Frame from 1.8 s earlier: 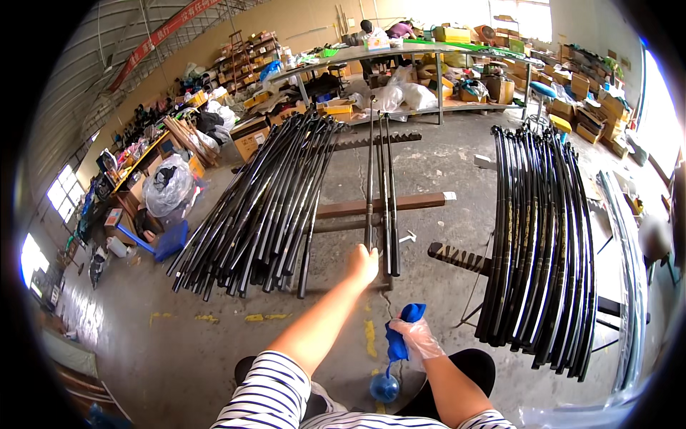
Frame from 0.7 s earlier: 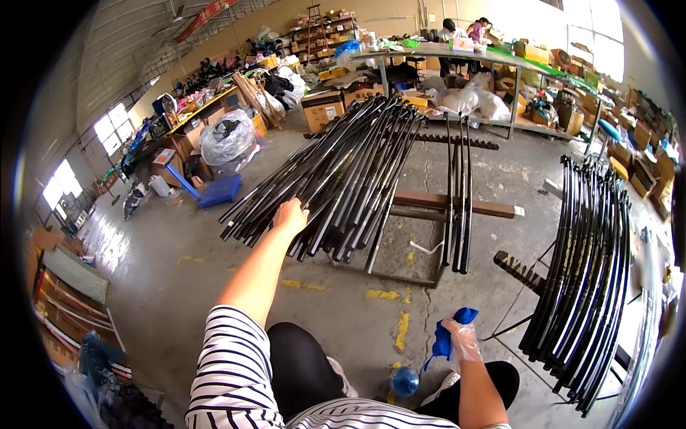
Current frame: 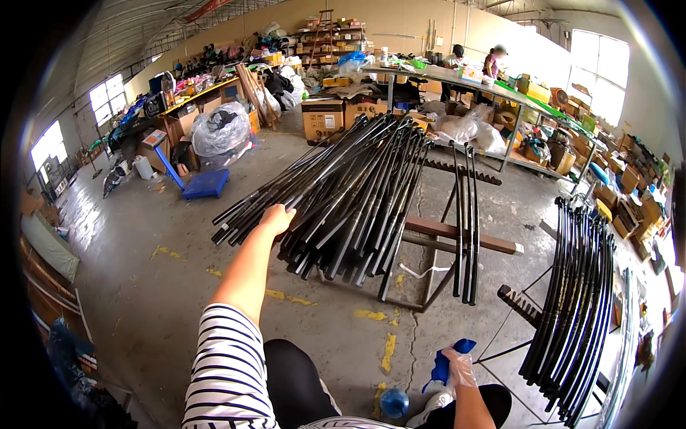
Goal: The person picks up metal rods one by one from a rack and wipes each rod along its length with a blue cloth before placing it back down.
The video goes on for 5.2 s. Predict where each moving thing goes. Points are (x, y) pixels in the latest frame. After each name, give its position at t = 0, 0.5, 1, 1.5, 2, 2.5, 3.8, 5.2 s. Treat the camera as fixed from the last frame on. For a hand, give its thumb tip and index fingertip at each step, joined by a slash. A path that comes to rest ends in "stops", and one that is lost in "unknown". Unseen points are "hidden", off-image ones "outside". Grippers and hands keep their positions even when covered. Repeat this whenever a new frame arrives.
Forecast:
blue cloth: (447, 361) (449, 349) (590, 219) (584, 240) (376, 393) (402, 390) (449, 352) (436, 353)
black metal rod: (327, 166) (351, 168) (449, 311) (471, 325) (498, 242) (444, 206) (461, 218) (459, 220)
left hand: (296, 210)/(283, 215) (266, 334)/(254, 348) (241, 407)/(236, 407) (273, 406)/(257, 409) (388, 394)/(394, 367) (425, 366)/(430, 349) (461, 269)/(450, 260) (284, 207)/(271, 199)
right hand: (444, 351)/(448, 349) (466, 328)/(455, 329) (617, 199)/(603, 198) (598, 211)/(588, 207) (369, 374)/(387, 368) (380, 372)/(389, 361) (442, 341)/(447, 339) (431, 345)/(438, 342)

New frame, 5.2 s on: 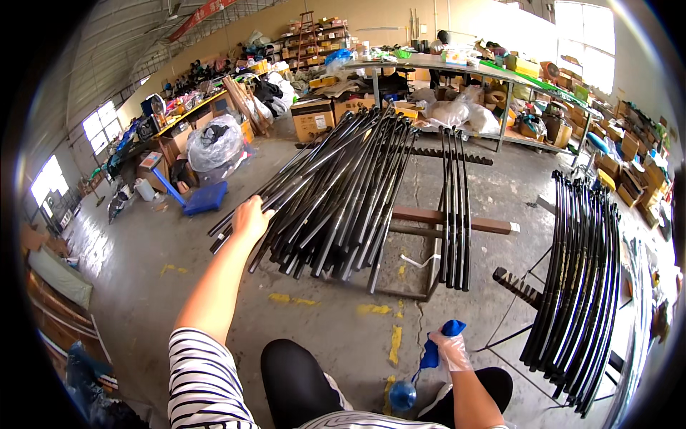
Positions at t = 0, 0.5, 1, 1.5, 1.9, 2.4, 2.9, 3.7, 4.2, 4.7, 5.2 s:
blue cloth: (437, 343) (445, 349) (444, 344) (440, 343) (441, 343) (442, 346) (523, 261) (610, 237) (406, 367) (400, 382) (403, 389)
black metal rod: hidden hidden hidden hidden (344, 164) (329, 142) (449, 262) (495, 314) (503, 240) (491, 225) (433, 199)
left hand: (272, 212)/(259, 206) (294, 214)/(293, 208) (316, 218)/(314, 218) (329, 203)/(329, 233) (319, 210)/(311, 209) (303, 223)/(296, 234) (259, 391)/(254, 391) (272, 390)/(256, 393) (393, 397)/(387, 390) (374, 399)/(375, 394) (418, 364)/(425, 347)
right hand: (432, 335)/(439, 332) (441, 339)/(447, 337) (439, 335)/(444, 334) (435, 334)/(440, 333) (435, 334)/(442, 333) (437, 335)/(442, 334) (572, 249)/(550, 239) (626, 204)/(618, 191) (393, 343)/(411, 338) (389, 366)/(408, 360) (379, 374)/(387, 355)

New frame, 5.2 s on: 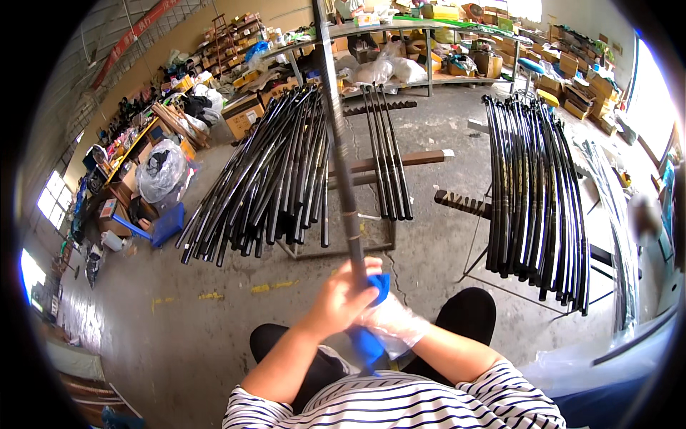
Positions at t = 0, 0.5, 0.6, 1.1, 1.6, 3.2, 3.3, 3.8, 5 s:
blue cloth: (370, 319) (407, 287) (407, 286) (403, 286) (405, 284) (534, 125) (528, 125) (503, 132) (345, 324)
black metal rod: (338, 139) (353, 126) (361, 137) (365, 153) (371, 152) stops
black metal rod: hidden hidden hidden hidden (238, 158) (412, 253) (407, 253) (415, 235) (392, 154)
left hand: (373, 289)/(377, 273) (366, 189)/(359, 203) (370, 194)/(363, 207) (369, 188)/(361, 204) (218, 209)/(211, 212) (234, 371)/(229, 372) (232, 372)/(228, 373) (264, 376)/(252, 381) (353, 325)/(347, 316)
right hand: (341, 309)/(344, 290) (395, 283)/(399, 281) (395, 282)/(400, 279) (390, 283)/(396, 278) (393, 281)/(399, 276) (534, 91)/(534, 101) (533, 91)/(533, 101) (512, 98)/(498, 98) (332, 314)/(349, 303)

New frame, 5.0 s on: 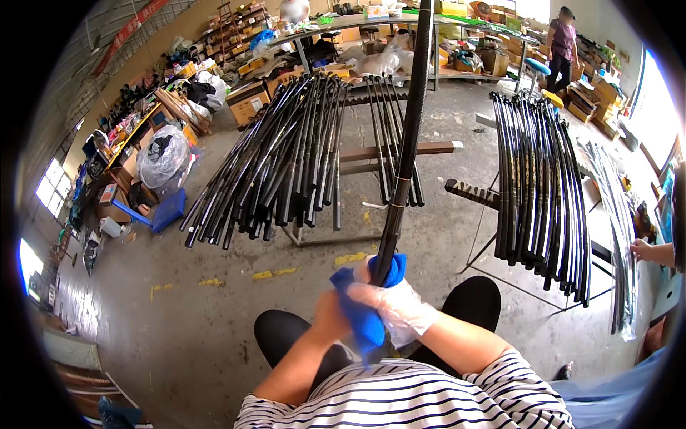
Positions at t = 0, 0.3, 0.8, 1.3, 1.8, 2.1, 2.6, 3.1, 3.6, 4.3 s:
blue cloth: (364, 304) (379, 303) (420, 265) (415, 263) (418, 264) (412, 263) (419, 268) (413, 265) (434, 184) (530, 105)
black metal rod: (411, 139) (356, 132) (378, 120) (375, 140) stops
black metal rod: hidden hidden hidden hidden hidden hidden (240, 160) (233, 166) (362, 176) (429, 230)
left hand: (366, 308)/(359, 300) (372, 265)/(370, 260) (389, 177)/(376, 186) (394, 177)/(381, 187) (263, 182)/(248, 179) (262, 185)/(253, 196) (226, 219)/(219, 217) (217, 215)/(210, 219) (263, 362)/(255, 371) (255, 381)/(251, 385)
right hand: (352, 293)/(369, 283) (360, 287)/(361, 273) (409, 262)/(412, 259) (408, 257)/(411, 254) (410, 257)/(414, 255) (406, 257)/(410, 256) (412, 262)/(418, 257) (406, 258)/(411, 257) (471, 162)/(450, 162) (538, 76)/(536, 86)

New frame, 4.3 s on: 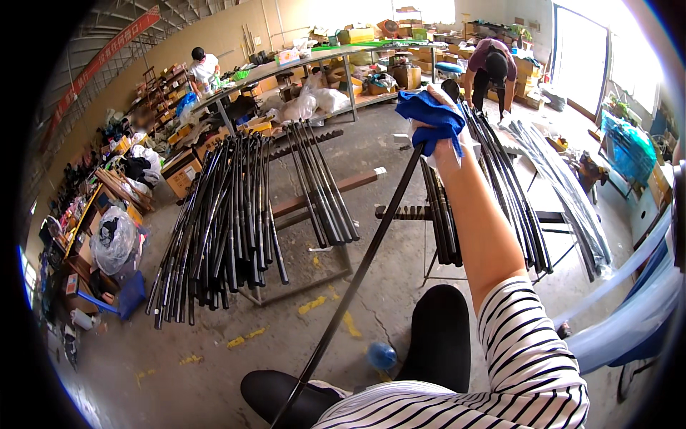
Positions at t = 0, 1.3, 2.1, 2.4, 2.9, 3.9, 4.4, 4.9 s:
blue cloth: (431, 116) (331, 330) (345, 334) (374, 288) stops
black metal rod: (364, 263) (339, 177) (266, 174) (299, 167) (307, 179) (306, 189) stops
left hand: outside (343, 362)/(342, 353) (318, 267)/(317, 272) (321, 217)/(311, 229) (338, 214)/(331, 225) (206, 261)/(200, 271) (197, 250)/(190, 260) (181, 243)/(170, 249)
right hand: (433, 84)/(433, 96) (309, 321)/(318, 312) (328, 338)/(325, 327) (360, 291)/(363, 286) (361, 284)/(362, 282) stops

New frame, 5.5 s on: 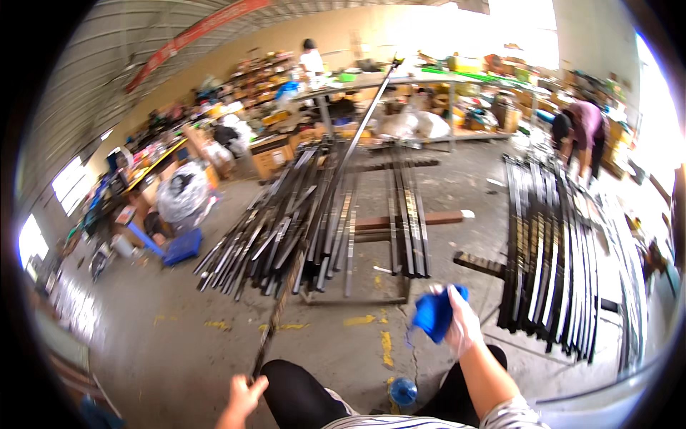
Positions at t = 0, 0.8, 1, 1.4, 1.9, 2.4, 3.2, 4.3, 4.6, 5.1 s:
blue cloth: (436, 312) (560, 170) (550, 164) (435, 253) (369, 355) (367, 369) (412, 330) stops
black metal rod: (322, 209) (455, 313) (441, 314) (415, 291) (449, 220) (411, 208) (375, 189) (390, 211) stops
left hand: (265, 380)/(254, 391) (266, 427)/(262, 428) (265, 428)/outside (324, 409)/(311, 416) (368, 389)/(370, 382) (365, 371)/(366, 361) (386, 241)/(378, 256) (317, 233)/(304, 232) (267, 250)/(257, 247) (301, 244)/(298, 255)
right hand: (450, 286)/(437, 289) (572, 139)/(568, 147) (557, 132)/(547, 133) (429, 223)/(431, 220) (356, 343)/(369, 338) (354, 362)/(365, 350) (402, 332)/(404, 328) (400, 328)/(403, 326) (406, 330)/(408, 328) (406, 330)/(409, 327)

